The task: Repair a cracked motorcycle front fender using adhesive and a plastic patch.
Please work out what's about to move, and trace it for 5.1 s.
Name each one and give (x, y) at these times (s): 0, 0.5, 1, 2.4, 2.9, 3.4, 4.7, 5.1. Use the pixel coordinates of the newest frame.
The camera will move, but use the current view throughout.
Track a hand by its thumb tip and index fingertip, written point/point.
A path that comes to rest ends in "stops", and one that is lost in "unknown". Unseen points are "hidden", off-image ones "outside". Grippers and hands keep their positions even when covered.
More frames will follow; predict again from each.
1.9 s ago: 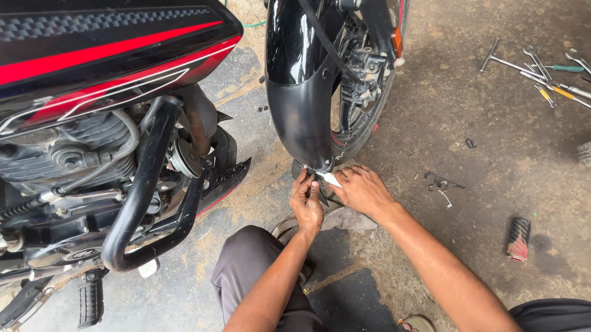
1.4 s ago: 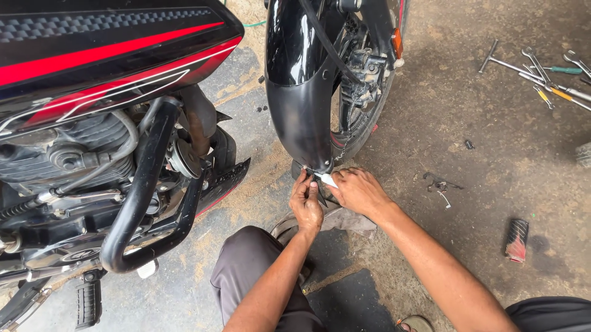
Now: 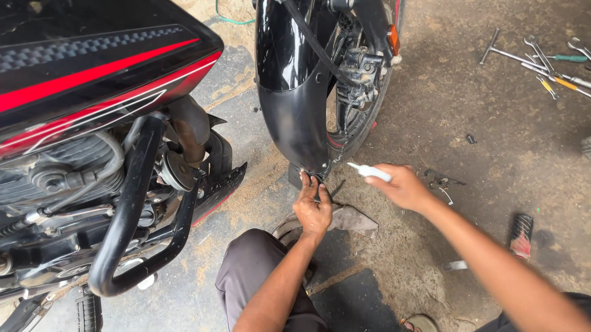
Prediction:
small white glue bottle: (374, 172) (516, 197) (504, 205) (489, 199) (443, 202) (443, 201) (343, 179) (342, 181)
right hand: (369, 182)/(367, 176) (505, 209)/(488, 201) (512, 213)/(486, 196) (499, 209)/(474, 192) (443, 216)/(427, 204) (445, 211)/(427, 197) (336, 186)/(337, 175) (339, 187)/(341, 176)

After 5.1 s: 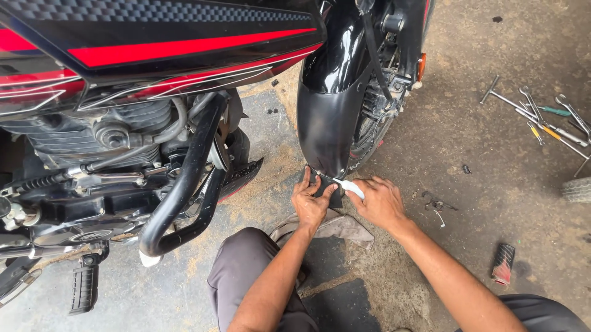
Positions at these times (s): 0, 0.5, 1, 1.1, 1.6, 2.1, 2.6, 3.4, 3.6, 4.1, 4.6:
small white glue bottle: (353, 188) (357, 189) (348, 190) (346, 190) (351, 189) (336, 185) (335, 185) (358, 190) (376, 191) (363, 196) (358, 186)
left hand: (337, 188)/(319, 177) (338, 187)/(319, 176) (338, 187)/(319, 176) (337, 187)/(319, 176) (338, 188)/(319, 177) (332, 186)/(320, 176) (330, 186)/(319, 175) (337, 188)/(320, 178) (332, 184)/(320, 177) (324, 180)/(318, 176) (321, 181)/(318, 177)
right hand: (349, 193)/(352, 183) (352, 195)/(357, 185) (348, 195)/(351, 183) (345, 196)/(350, 182) (349, 194)/(353, 182) (336, 190)/(341, 180) (335, 190)/(342, 181) (351, 198)/(357, 187) (365, 200)/(368, 189) (346, 194)/(357, 189) (333, 183)/(356, 178)

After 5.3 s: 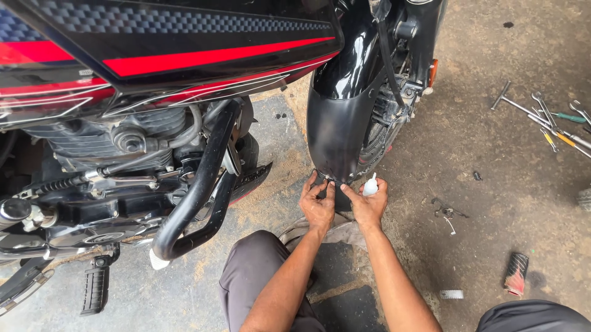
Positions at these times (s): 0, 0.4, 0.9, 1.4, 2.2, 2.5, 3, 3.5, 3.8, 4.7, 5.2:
small white glue bottle: (370, 186) (369, 186) (368, 188) (374, 190) (358, 184) (363, 188) (466, 204) (443, 196) (434, 177) (421, 156) (475, 155)
right hand: (343, 186)/(368, 179) (342, 187)/(366, 179) (343, 187)/(366, 181) (355, 192)/(369, 184) (348, 187)/(358, 182) (355, 189)/(365, 183) (452, 209)/(464, 196) (433, 205)/(440, 190) (424, 185)/(429, 174) (415, 157)/(421, 150) (461, 154)/(476, 149)

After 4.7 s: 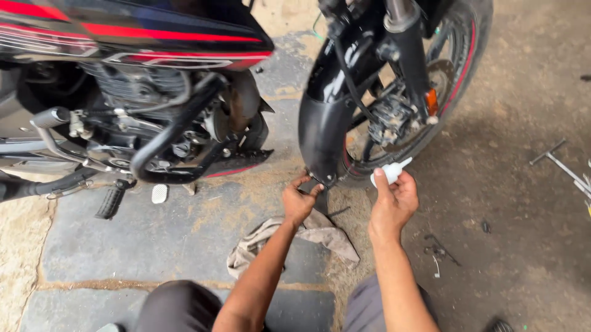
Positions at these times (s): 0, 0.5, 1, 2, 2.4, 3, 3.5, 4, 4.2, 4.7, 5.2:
small white glue bottle: (389, 173) (437, 192) (418, 185) (399, 168) (399, 168) (382, 171) (379, 177) (381, 192) (392, 222) (395, 233) (394, 232)
right hand: (381, 172)/(391, 169) (435, 188)/(453, 188) (448, 193)/(457, 199) (421, 173)/(431, 171) (422, 175)/(432, 173) (402, 178)/(413, 174) (400, 181)/(411, 176) (387, 196)/(397, 195) (390, 220)/(402, 222) (390, 233)/(402, 235) (391, 234)/(401, 238)

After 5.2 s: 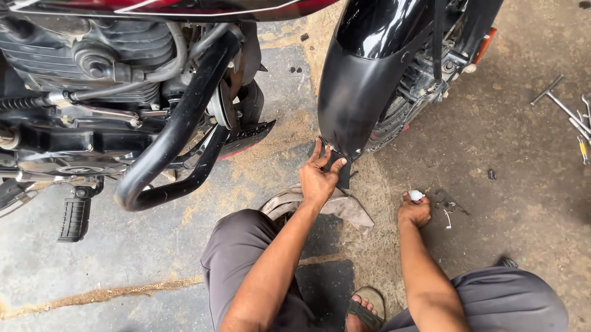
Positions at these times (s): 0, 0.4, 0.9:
right hand: (405, 195)/(415, 197) (397, 203)/(411, 209) (348, 167)/(356, 164)

